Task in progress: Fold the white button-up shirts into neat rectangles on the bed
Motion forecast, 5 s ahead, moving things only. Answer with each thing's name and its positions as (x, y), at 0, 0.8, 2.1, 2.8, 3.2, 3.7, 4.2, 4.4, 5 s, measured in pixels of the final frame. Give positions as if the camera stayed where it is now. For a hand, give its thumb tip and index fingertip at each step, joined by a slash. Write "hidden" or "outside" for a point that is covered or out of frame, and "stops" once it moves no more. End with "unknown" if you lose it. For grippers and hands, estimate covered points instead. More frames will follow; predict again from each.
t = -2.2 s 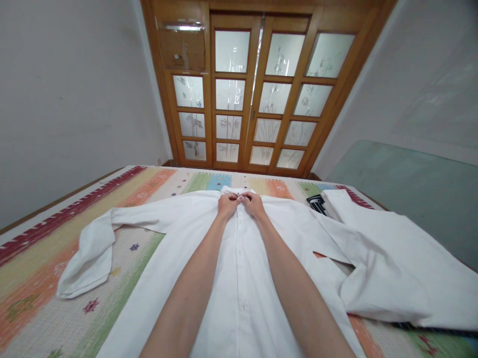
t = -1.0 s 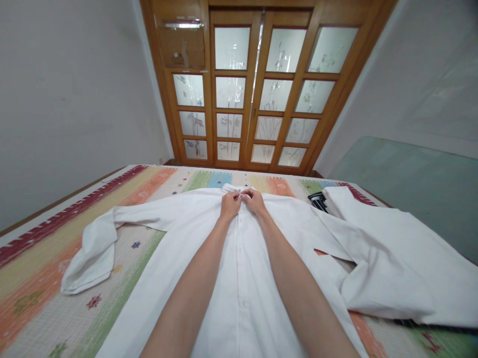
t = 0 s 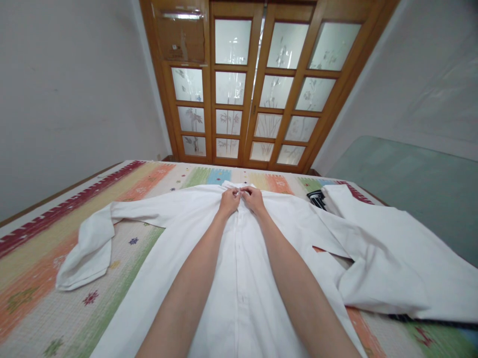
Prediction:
left hand: (238, 195)/(240, 194) (238, 195)/(241, 195) (233, 193)/(233, 180) (236, 194)/(234, 191) (229, 193)/(229, 182) (229, 189)/(229, 183) (240, 199)/(246, 190) (241, 194)/(245, 191) (232, 184)/(236, 185)
right hand: (242, 193)/(238, 191) (243, 193)/(239, 191) (258, 188)/(252, 187) (246, 191)/(253, 189) (253, 187)/(256, 188) (254, 187)/(257, 188) unknown

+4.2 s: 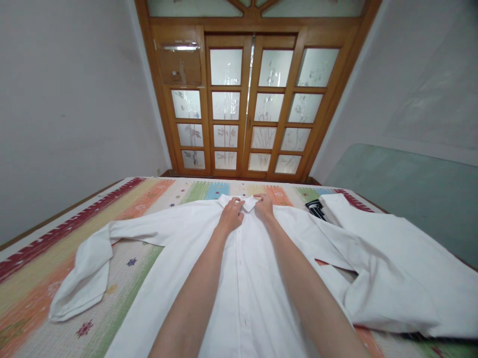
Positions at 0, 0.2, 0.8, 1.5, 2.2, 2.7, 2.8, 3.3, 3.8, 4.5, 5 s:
left hand: (240, 212)/(244, 203) (240, 207)/(243, 204) (231, 198)/(234, 198) (225, 202)/(224, 202) (223, 210)/(219, 202) (210, 214)/(205, 205) (211, 214)/(206, 204) (218, 213)/(217, 204) (218, 212)/(220, 205) (219, 209)/(222, 203) (220, 209)/(221, 207)

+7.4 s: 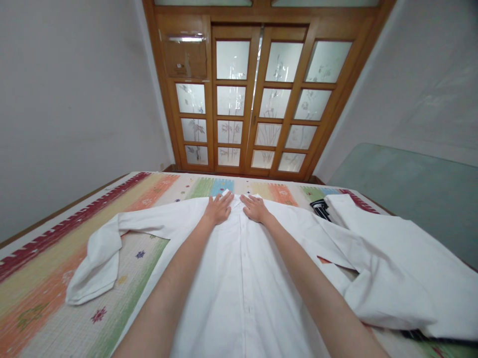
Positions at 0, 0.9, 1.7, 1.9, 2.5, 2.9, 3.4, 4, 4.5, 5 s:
left hand: (230, 208)/(235, 197) (233, 208)/(231, 200) (227, 207)/(223, 199) (221, 208)/(217, 201) (224, 225)/(220, 212) (219, 217)/(213, 210) (206, 211)/(201, 202) (200, 212)/(206, 207) (242, 251)/(242, 233) (241, 248)/(241, 243)
right hand: (244, 208)/(240, 198) (245, 206)/(245, 200) (248, 208)/(262, 196) (257, 212)/(269, 203) (265, 218)/(276, 210) (266, 225)/(279, 214) (275, 219)/(281, 211) (269, 221)/(281, 211) (266, 225)/(265, 221) (246, 233)/(248, 234)

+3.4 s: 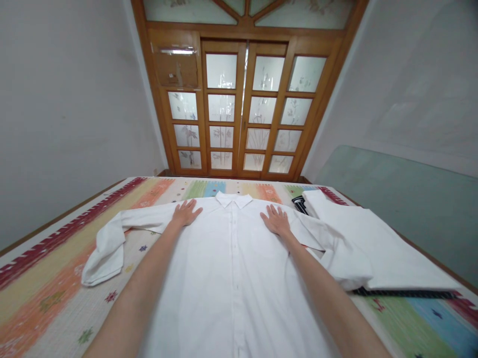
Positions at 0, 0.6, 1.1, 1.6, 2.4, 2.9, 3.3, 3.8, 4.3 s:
left hand: (201, 209)/(196, 202) (196, 210)/(201, 206) (233, 241)/(233, 227) (232, 238)/(232, 235) (231, 235)/(233, 237) (225, 230)/(215, 213) (232, 225)/(233, 221) (231, 225)/(235, 225) (232, 225)/(234, 226)
right hand: (262, 213)/(268, 207) (256, 216)/(268, 207) (253, 219)/(253, 216) (236, 226)/(238, 227) (240, 225)/(236, 227) (237, 226)/(236, 225) (239, 223)/(237, 225) (236, 224)/(235, 227) (240, 223)/(236, 226)

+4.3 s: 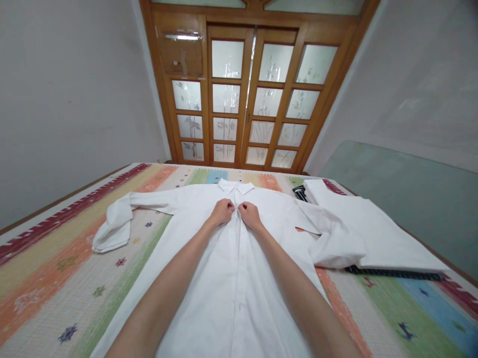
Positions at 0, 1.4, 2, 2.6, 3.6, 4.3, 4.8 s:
left hand: (232, 209)/(234, 210) (235, 208)/(235, 208) (236, 207)/(235, 209) (233, 208)/(234, 211) (232, 207)/(233, 210) (230, 206)/(229, 207) (225, 211)/(222, 204)

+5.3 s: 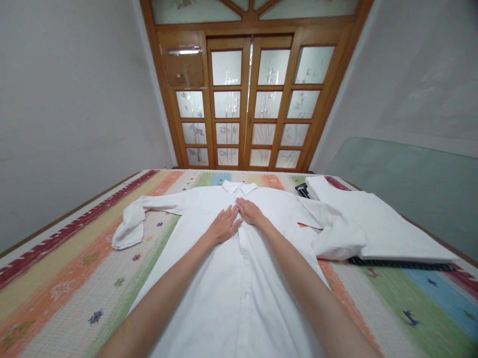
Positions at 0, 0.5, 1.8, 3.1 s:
left hand: (241, 222)/(240, 210) (243, 227)/(242, 215) (218, 209)/(211, 202) outside/(240, 341)
right hand: (238, 207)/(233, 203) (238, 200)/(235, 200) (248, 235)/(254, 217) outside

